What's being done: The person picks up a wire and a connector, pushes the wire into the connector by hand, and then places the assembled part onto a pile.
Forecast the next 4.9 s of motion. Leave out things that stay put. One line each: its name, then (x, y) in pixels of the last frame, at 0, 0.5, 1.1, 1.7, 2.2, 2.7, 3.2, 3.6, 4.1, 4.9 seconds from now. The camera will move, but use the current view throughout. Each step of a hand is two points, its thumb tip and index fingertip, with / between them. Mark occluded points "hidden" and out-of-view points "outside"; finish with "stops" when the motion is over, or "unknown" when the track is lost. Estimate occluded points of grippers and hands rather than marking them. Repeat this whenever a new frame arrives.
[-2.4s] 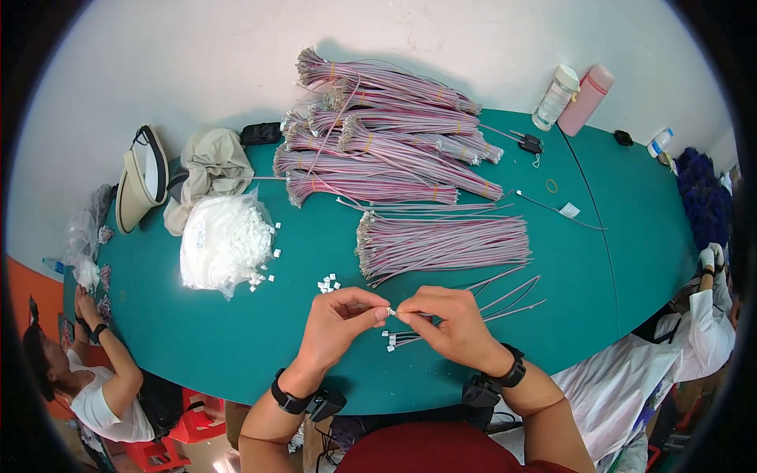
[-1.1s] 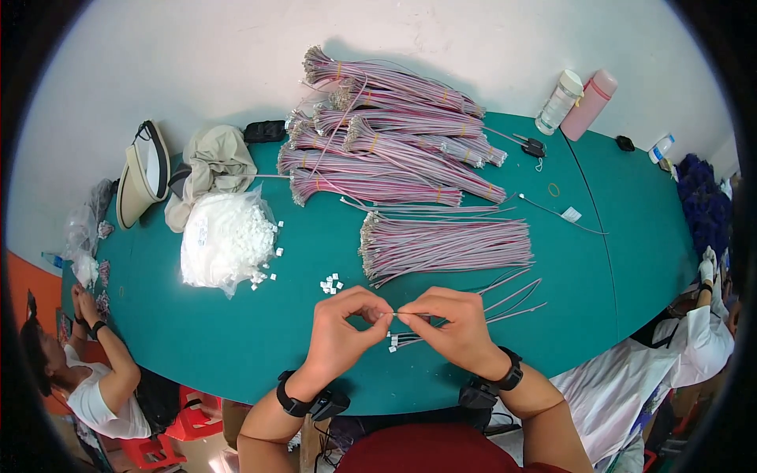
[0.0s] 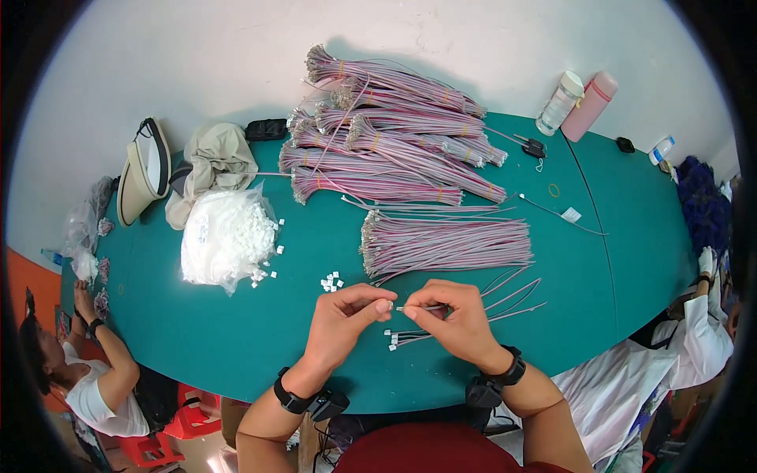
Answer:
left hand: (387, 304)/(394, 297) (391, 308)/(394, 301) (391, 313)/(392, 305) (391, 315)/(393, 306) (390, 311)/(392, 304) (391, 312)/(391, 304) stops

